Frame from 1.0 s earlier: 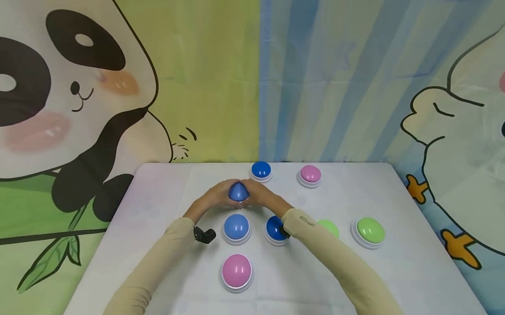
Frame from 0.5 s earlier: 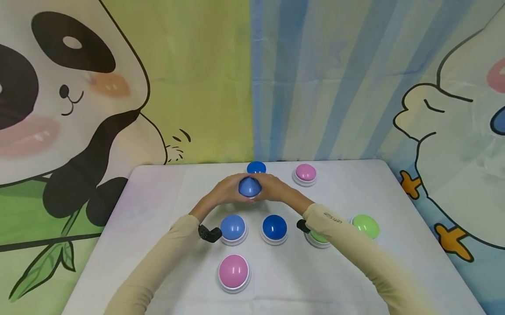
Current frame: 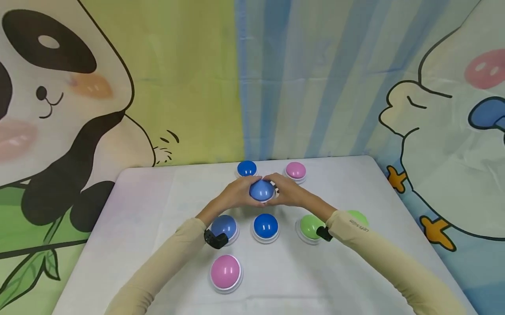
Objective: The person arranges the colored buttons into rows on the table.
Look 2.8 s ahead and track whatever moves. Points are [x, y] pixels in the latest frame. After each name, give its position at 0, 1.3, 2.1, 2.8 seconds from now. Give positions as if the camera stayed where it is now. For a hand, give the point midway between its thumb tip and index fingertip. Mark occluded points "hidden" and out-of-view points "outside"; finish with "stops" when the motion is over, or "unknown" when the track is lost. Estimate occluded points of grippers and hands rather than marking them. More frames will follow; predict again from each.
light blue button: [262, 191] [278, 254] [273, 269] [276, 272]
left hand: [262, 192] [280, 255] [274, 271] [276, 272]
right hand: [261, 193] [275, 257] [272, 273] [274, 273]

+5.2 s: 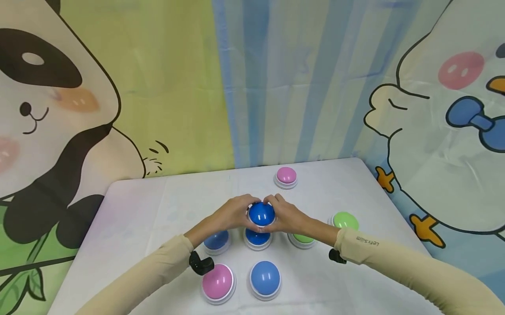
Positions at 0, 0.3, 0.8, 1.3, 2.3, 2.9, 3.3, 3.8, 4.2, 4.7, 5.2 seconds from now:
dark blue button: [261, 214] [275, 217] [305, 219] [319, 255] [320, 274] stops
pink button: [286, 176] [286, 176] [286, 176] [286, 176] [286, 176] [286, 176] [286, 176] [283, 175] [285, 176] [288, 178] [296, 182]
left hand: [261, 215] [275, 218] [303, 221] [318, 259] [316, 277] [316, 267] [304, 215] [280, 176] [282, 177] [283, 177] [290, 182]
right hand: [259, 218] [271, 220] [303, 223] [316, 260] [313, 277] [313, 265] [300, 221] [282, 175] [282, 178] [285, 179] [292, 184]

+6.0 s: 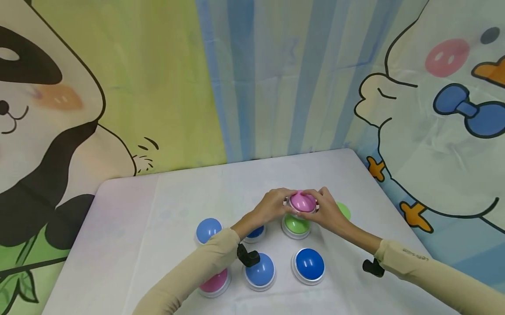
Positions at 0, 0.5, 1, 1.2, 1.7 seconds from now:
pink button: [303, 203] [327, 205] [346, 216] [352, 229] [362, 253]
left hand: [298, 202] [321, 205] [341, 217] [346, 229] [354, 258]
right hand: [298, 206] [323, 210] [343, 221] [348, 232] [357, 258]

